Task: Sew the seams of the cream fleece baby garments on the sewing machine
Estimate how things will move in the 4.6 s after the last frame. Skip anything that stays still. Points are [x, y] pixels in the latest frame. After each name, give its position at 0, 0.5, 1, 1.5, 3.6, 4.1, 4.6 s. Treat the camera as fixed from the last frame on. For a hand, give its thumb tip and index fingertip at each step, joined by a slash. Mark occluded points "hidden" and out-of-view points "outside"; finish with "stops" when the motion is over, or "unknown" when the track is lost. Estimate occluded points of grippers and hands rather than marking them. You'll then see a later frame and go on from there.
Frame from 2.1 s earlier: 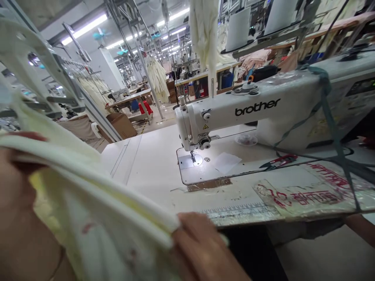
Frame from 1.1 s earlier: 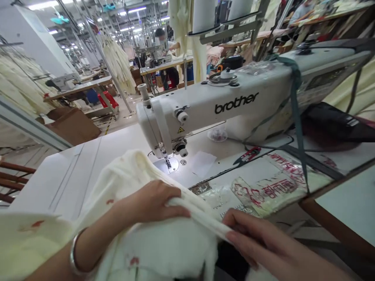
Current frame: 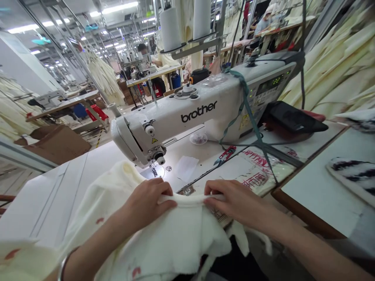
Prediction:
cream fleece baby garment: [158, 234] [159, 239] [152, 235] [155, 233] [140, 215] [138, 219] [142, 216]
left hand: [176, 202]/[172, 198] [183, 208]/[177, 202] [174, 199]/[168, 206] [173, 198]/[171, 202] [149, 173]/[151, 171] [149, 173]/[149, 173] [149, 173]/[147, 177]
right hand: [213, 201]/[213, 204] [193, 199]/[195, 199] [185, 194]/[184, 191] [188, 194]/[187, 189] unknown

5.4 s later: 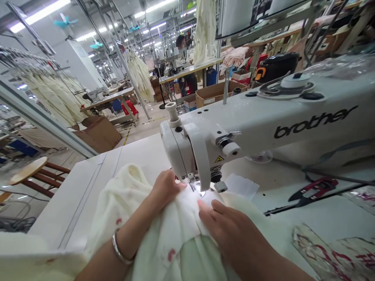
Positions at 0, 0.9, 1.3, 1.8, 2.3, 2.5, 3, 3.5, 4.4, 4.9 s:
cream fleece baby garment: [167, 230] [150, 242] outside outside outside outside [159, 250] [164, 280] outside outside
right hand: [219, 220]/[202, 219] [245, 191]/[231, 190] unknown

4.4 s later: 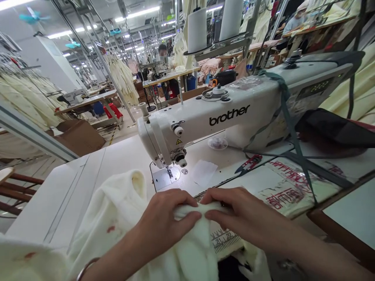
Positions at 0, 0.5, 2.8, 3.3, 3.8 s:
cream fleece baby garment: [158, 242] [161, 239] [159, 216] [117, 247] outside
left hand: [197, 212]/[196, 209] [190, 201]/[190, 204] [162, 170]/[163, 169] [157, 210]/[160, 224] [155, 241]/[169, 246]
right hand: [212, 211]/[202, 212] [203, 203]/[198, 206] unknown

